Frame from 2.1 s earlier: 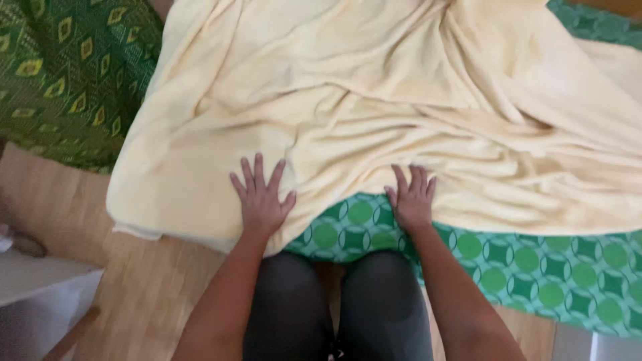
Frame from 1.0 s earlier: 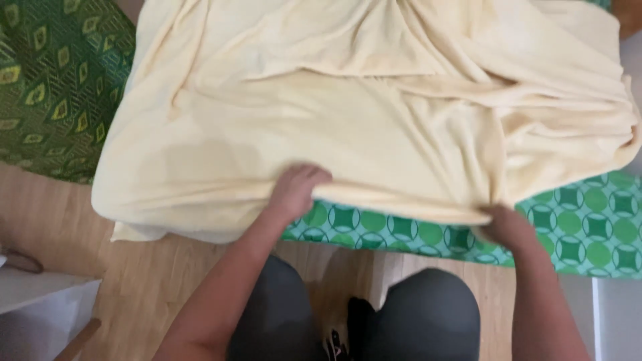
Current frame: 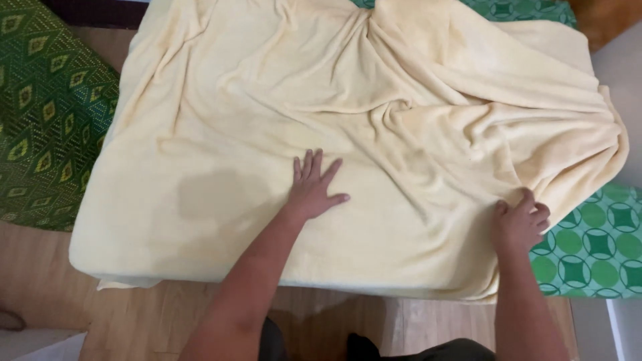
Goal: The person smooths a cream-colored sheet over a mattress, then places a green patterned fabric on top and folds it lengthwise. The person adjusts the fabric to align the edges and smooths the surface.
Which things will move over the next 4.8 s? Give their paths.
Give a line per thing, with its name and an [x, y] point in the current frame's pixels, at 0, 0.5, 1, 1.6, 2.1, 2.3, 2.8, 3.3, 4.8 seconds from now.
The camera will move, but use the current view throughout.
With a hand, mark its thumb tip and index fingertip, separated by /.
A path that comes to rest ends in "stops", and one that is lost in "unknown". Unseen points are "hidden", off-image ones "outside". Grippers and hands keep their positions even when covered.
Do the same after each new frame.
cream-colored fleece sheet: [336, 130] [335, 130] [349, 130] [354, 130] [354, 135] [359, 132] [371, 125] [370, 130] [372, 131]
left hand: [350, 196]/[342, 156] [359, 192]/[346, 155] [362, 188]/[347, 153] [350, 182]/[345, 161] [332, 178]/[312, 146] [335, 176]/[317, 153] [344, 156]/[321, 131] [355, 144]/[328, 118] [357, 150]/[356, 142]
right hand: [502, 205]/[527, 191] [536, 199]/[567, 209] outside [499, 188]/[502, 187] [521, 179]/[526, 163] [445, 152]/[447, 125] [436, 142]/[435, 123] [434, 156]/[436, 130] [405, 162]/[404, 144]

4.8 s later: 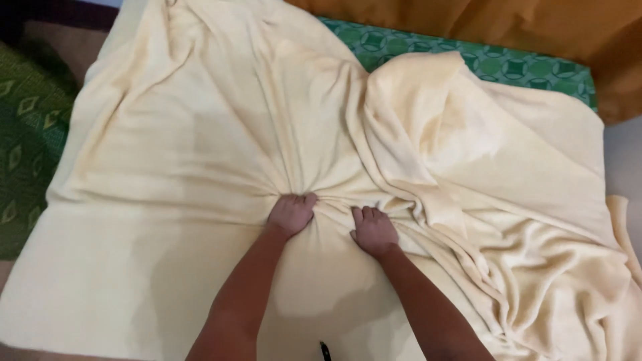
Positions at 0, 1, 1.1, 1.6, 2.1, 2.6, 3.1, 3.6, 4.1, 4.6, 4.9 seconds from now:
cream-colored fleece sheet: [326, 196] [330, 207] [329, 207] [319, 205] [332, 191] [329, 167] [325, 162] [327, 152] [322, 157] [349, 195] [384, 193]
left hand: [307, 212]/[308, 203] [307, 240]/[305, 236] [309, 237]/[306, 236] [299, 156]/[284, 132] [292, 131]/[275, 111] [297, 136]/[282, 114] [295, 139]/[282, 114] [296, 137]/[284, 112] [297, 134]/[285, 108] [311, 159]/[301, 132] [329, 157]/[320, 132]
right hand: [352, 236]/[356, 215] [361, 242]/[359, 238] [357, 246]/[357, 240] [347, 224]/[355, 227] [366, 90]/[379, 69] [378, 39]/[381, 48] [361, 36]/[369, 2] outside [465, 70]/[495, 52] outside [550, 178]/[588, 170]

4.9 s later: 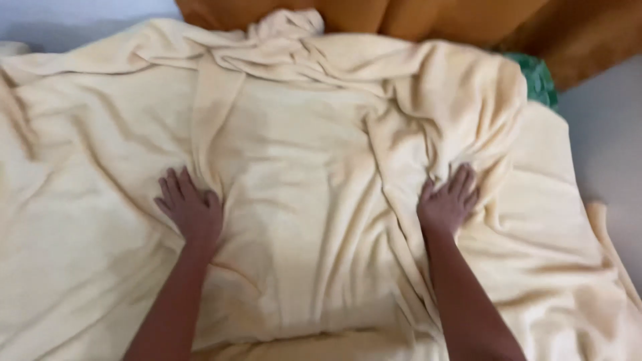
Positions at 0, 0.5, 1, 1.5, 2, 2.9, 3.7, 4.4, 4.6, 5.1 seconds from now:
cream-colored fleece sheet: [271, 221] [272, 175] [312, 161] [328, 154] [334, 136] [329, 126] [314, 105] [309, 86] [309, 85] [302, 110]
left hand: [208, 192]/[191, 167] [342, 144]/[329, 114] [343, 139]/[333, 110] [344, 129]/[339, 105] [368, 112]/[355, 79] [368, 95]/[346, 70] [333, 59]/[324, 30] [321, 65]/[310, 34] [320, 64]/[307, 33] [312, 66]/[296, 37]
right hand: [426, 177]/[457, 164] [415, 145]/[444, 126] [430, 133]/[450, 110] [461, 104]/[491, 78] [540, 30]/[546, 17] outside [518, 14]/[521, 2] outside outside outside

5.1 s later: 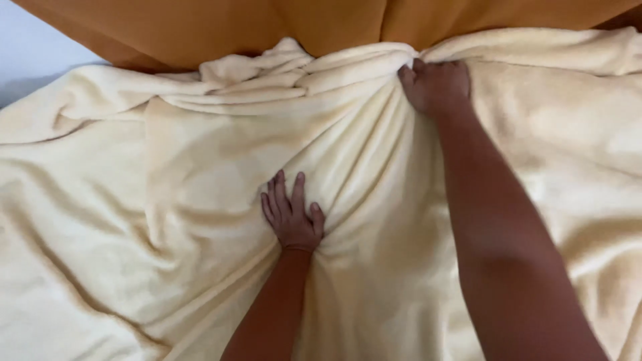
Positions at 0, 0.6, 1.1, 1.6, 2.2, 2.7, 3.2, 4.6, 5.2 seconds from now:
cream-colored fleece sheet: [301, 231] [287, 219] [289, 223] [299, 226] [301, 213] [334, 199] [306, 186] hidden [267, 243]
left hand: [313, 198]/[296, 171] [308, 189]/[296, 155] [305, 200]/[296, 168] [297, 190]/[289, 154] [375, 171]/[354, 135] [378, 183]/[376, 151] [370, 181]/[371, 149] [360, 198]/[362, 170] [332, 194]/[326, 162]
right hand: [401, 64]/[415, 50] [402, 63]/[420, 62] [405, 50]/[418, 20] [396, 159]/[407, 125] [417, 156]/[426, 126] [631, 155]/outside outside unknown

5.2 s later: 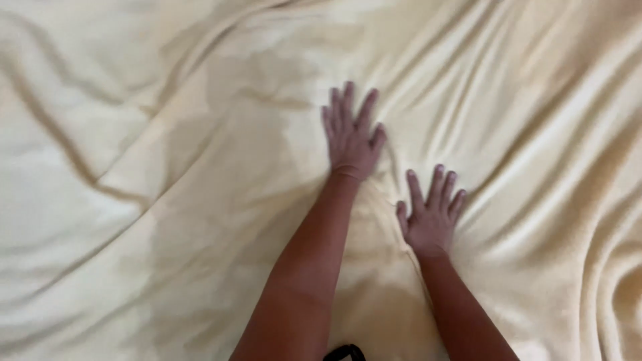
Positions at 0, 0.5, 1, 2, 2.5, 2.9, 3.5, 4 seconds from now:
cream-colored fleece sheet: [311, 180] [270, 233] [251, 247] [243, 204] [208, 201] [160, 191] [170, 181] [181, 176]
left hand: [379, 127]/[372, 88] [121, 226]/[77, 213] [106, 241]/[68, 227] [129, 226]/[84, 213] [102, 231]/[67, 219] outside [3, 205]/outside [57, 156]/[20, 149]
right hand: [398, 199]/[410, 169] [412, 212]/[424, 185] [210, 257]/[208, 225] [234, 245]/[234, 216] [223, 232]/[215, 206] [77, 195]/[74, 158] [109, 175]/[97, 146] [108, 146]/[105, 119]

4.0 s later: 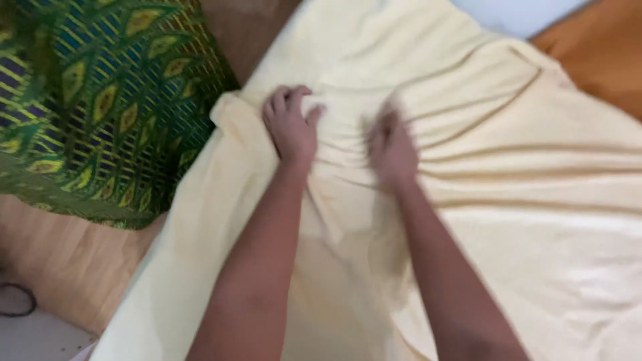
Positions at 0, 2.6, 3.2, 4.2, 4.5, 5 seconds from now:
cream-colored fleece sheet: [426, 211] [391, 255] [415, 241] [389, 234] [379, 241] [386, 277]
left hand: [323, 109]/[307, 86] [397, 165]/[395, 130] [405, 184]/[406, 138] [291, 113]/[282, 63] [307, 205]/[281, 161] [312, 297]/[302, 270]
right hand: [369, 131]/[384, 107] [554, 164]/[562, 163] [593, 111]/[586, 119] [425, 159]/[457, 129] [393, 154]/[417, 127] outside/[402, 344]

